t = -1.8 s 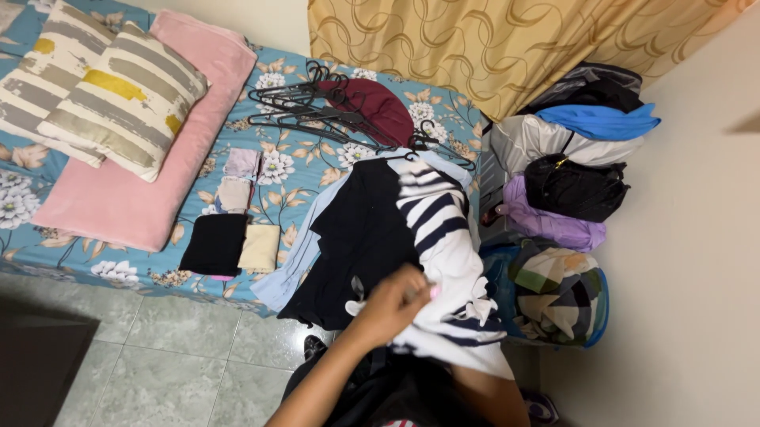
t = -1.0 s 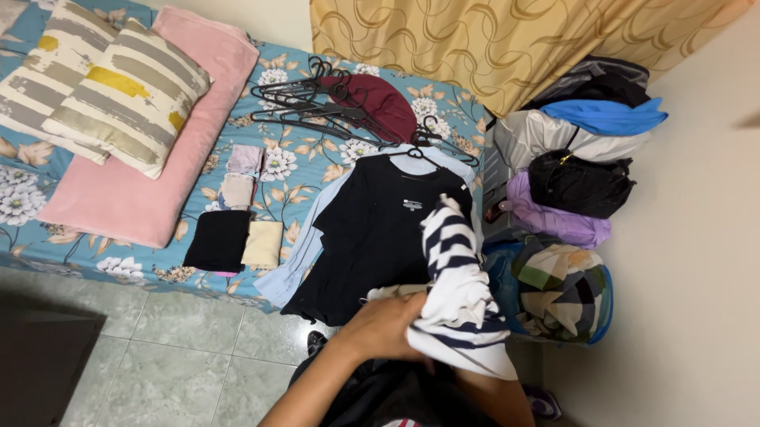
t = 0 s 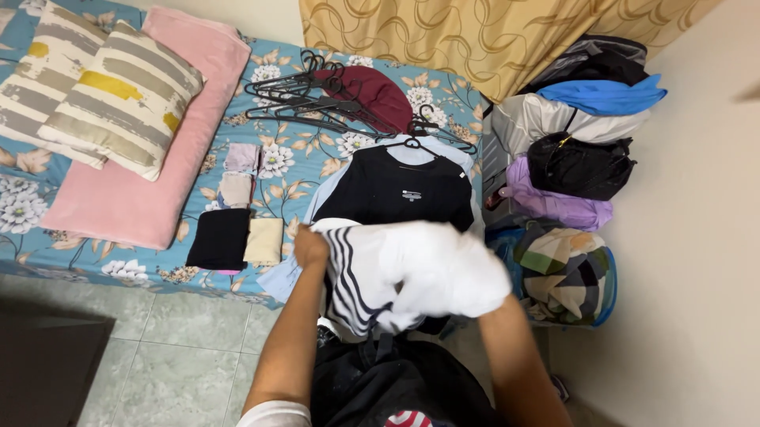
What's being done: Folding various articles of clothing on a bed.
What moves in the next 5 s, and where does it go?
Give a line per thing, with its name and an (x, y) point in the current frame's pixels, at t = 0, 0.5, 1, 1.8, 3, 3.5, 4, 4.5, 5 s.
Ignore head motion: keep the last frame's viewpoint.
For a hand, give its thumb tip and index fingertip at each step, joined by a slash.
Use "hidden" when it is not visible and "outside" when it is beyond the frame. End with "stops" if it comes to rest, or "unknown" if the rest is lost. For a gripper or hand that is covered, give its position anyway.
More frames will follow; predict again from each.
white sweater with navy stripes: (406, 270) (418, 263) (371, 241) (363, 256) (385, 243) (362, 291) (383, 239) (367, 261) (370, 249)
left hand: (315, 231)/(310, 225) (369, 251)/(378, 228) (298, 232)/(304, 237) (305, 221)/(302, 221) (384, 234)/(383, 242) (371, 221)/(378, 220) (362, 240)/(346, 212) (381, 219)/(376, 230) (315, 220)/(321, 203)
right hand: (421, 224)/(410, 209) (447, 261)/(438, 252) (557, 187)/(560, 181) (422, 233)/(413, 228) (392, 256)/(394, 247) (371, 267)/(373, 264) (408, 212)/(409, 210) (387, 230)/(403, 209) (401, 229)/(407, 209)

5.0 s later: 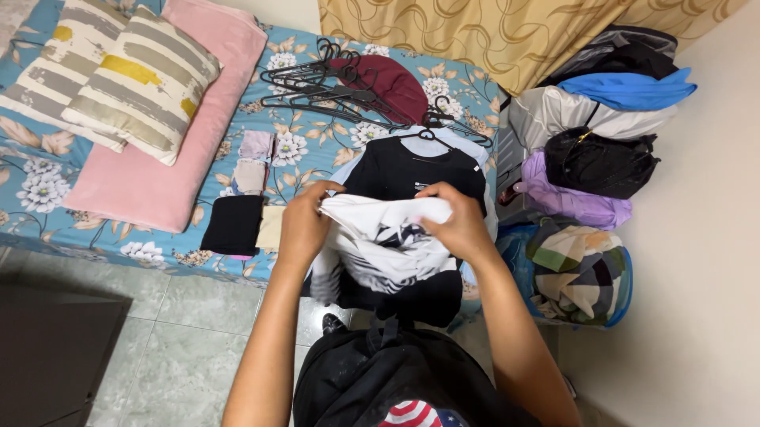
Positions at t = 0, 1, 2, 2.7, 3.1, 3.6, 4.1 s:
white sweater with navy stripes: (382, 240) (372, 245) (406, 269) (410, 226) (425, 259) (367, 279) (367, 280)
left hand: (328, 209)/(335, 192) (366, 200)/(379, 190) (385, 245)/(391, 224) (410, 267)/(414, 250) (404, 256)/(417, 241) (415, 271)/(421, 255) (402, 274)/(401, 256)
right hand: (414, 220)/(421, 201) (387, 256)/(400, 235) (422, 246)/(413, 231) (457, 206)/(436, 196) (430, 232)/(408, 227) (372, 293)/(356, 283) (389, 254)/(377, 244)

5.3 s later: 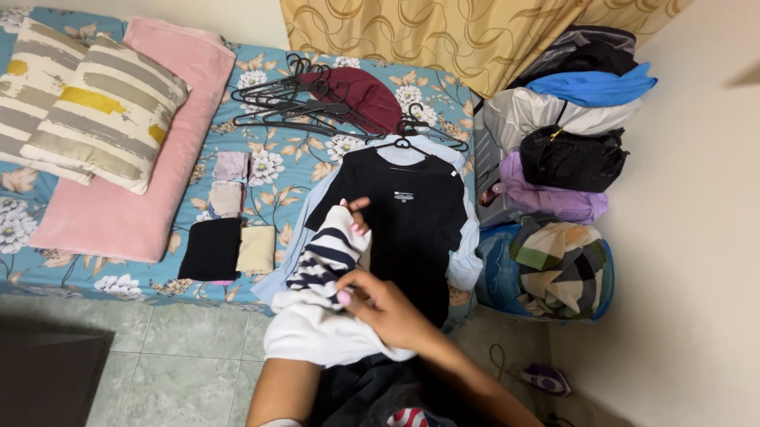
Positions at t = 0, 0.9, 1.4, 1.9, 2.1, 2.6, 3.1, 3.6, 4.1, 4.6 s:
white sweater with navy stripes: (323, 302) (335, 314) (340, 319) (354, 296) (355, 291) (358, 273) (374, 261) (394, 261) (419, 261) (390, 294)
left hand: (352, 197)/(375, 211) (341, 252)/(357, 256) (340, 283)/(349, 279) (364, 290)/(369, 280) (363, 300)/(368, 288) (363, 295)/(358, 306) (189, 318)/(187, 314) (217, 298)/(211, 285) (374, 267)/(378, 258) (362, 240)/(367, 257)
right hand: (338, 311)/(339, 303) (369, 317)/(366, 276) (370, 306)/(380, 287) (374, 256)/(392, 251) (376, 248)/(395, 247) (369, 234)/(397, 232) (433, 224)/(443, 222) (454, 206)/(460, 192) (458, 244)/(477, 197) (452, 258)/(446, 257)

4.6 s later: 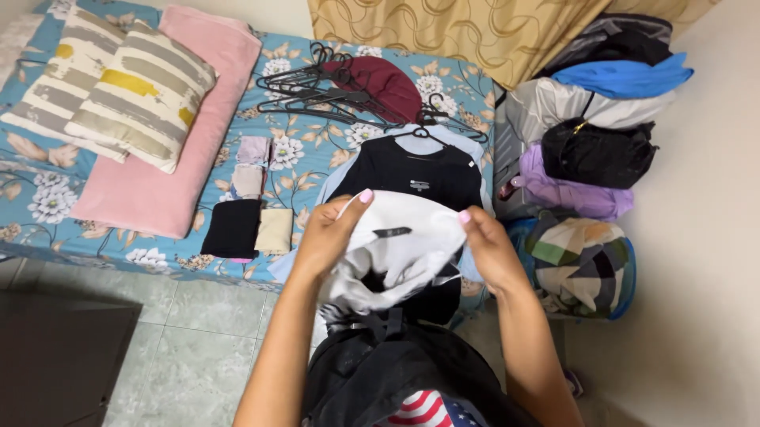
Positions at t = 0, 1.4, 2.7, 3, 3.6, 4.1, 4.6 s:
white sweater with navy stripes: (392, 255) (350, 266) (330, 273) (333, 271) (392, 331) (413, 364) (413, 302)
left hand: (365, 199)/(370, 218) (297, 216)/(308, 227) (277, 242)/(288, 219) (254, 252)/(269, 225) (282, 281)/(296, 257) (325, 304)/(355, 271) (328, 276)/(338, 263)
right hand: (455, 225)/(449, 224) (375, 222)/(369, 216) (378, 252)/(365, 208) (413, 237)/(389, 213) (496, 293)/(495, 279) (535, 311)/(535, 297) (510, 276)/(526, 251)

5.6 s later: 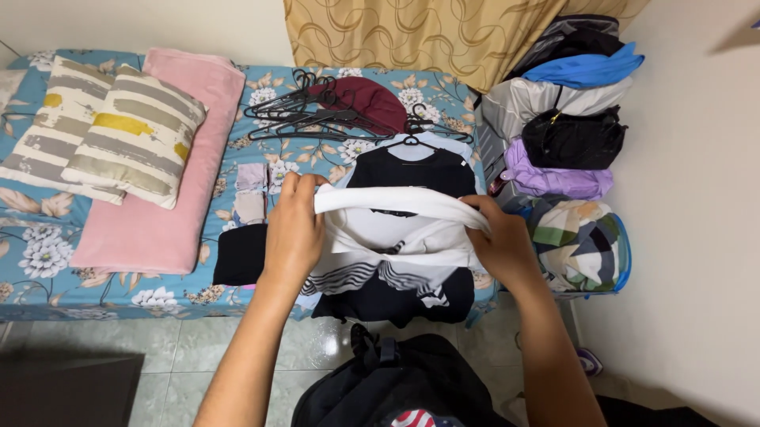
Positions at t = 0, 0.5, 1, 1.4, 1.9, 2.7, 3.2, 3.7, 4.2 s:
white sweater with navy stripes: (392, 243) (388, 238) (393, 244) (395, 251) (393, 241) (396, 252) (397, 242) (395, 219) (391, 236)
left hand: (318, 201)/(322, 185) (314, 202)/(315, 189) (317, 208)/(316, 187) (309, 216)/(314, 193) (311, 204)/(320, 199) (307, 263)/(322, 243) (329, 230)/(326, 219) (386, 218)/(375, 208) (398, 232)/(387, 204)
right hand: (468, 227)/(466, 201) (473, 227)/(469, 212) (481, 223)/(469, 197) (487, 221)/(480, 218) (464, 208)/(468, 202) (483, 250)/(467, 216) (457, 215)/(466, 198) (408, 219)/(424, 199) (401, 243)/(403, 200)

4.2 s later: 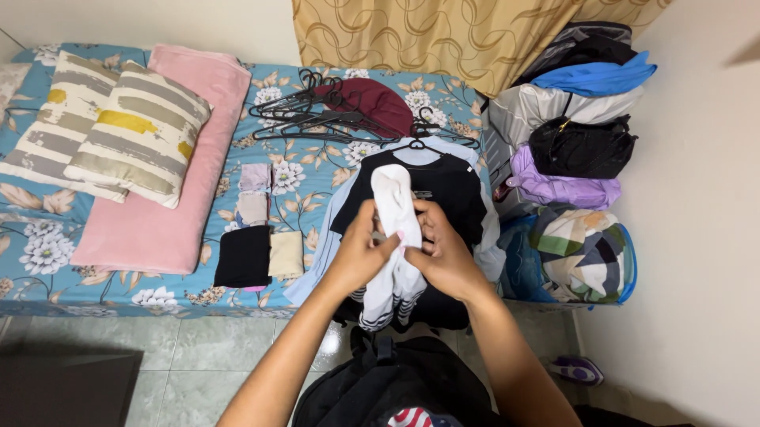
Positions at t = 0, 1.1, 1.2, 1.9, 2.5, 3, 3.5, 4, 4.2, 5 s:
white sweater with navy stripes: (394, 243) (383, 270) (390, 266) (470, 170) (408, 224) (397, 232) (401, 234) (403, 235) (399, 249) (406, 238)
left hand: (402, 238)/(392, 210) (410, 238)/(409, 214) (410, 233)/(408, 209) (447, 134)/(449, 112) (332, 232)/(336, 228) (407, 256)/(400, 252) (400, 253)/(398, 247) (403, 265)/(401, 253) (397, 281)/(397, 270) (408, 267)/(399, 255)
right hand: (404, 250)/(408, 207) (422, 275)/(420, 244) (432, 271)/(430, 248) (538, 206)/(541, 200) (423, 276)/(419, 262) (463, 213)/(465, 216) (467, 200)/(469, 206) (480, 223)/(483, 227) (478, 246)/(484, 249) (476, 210)/(482, 202)

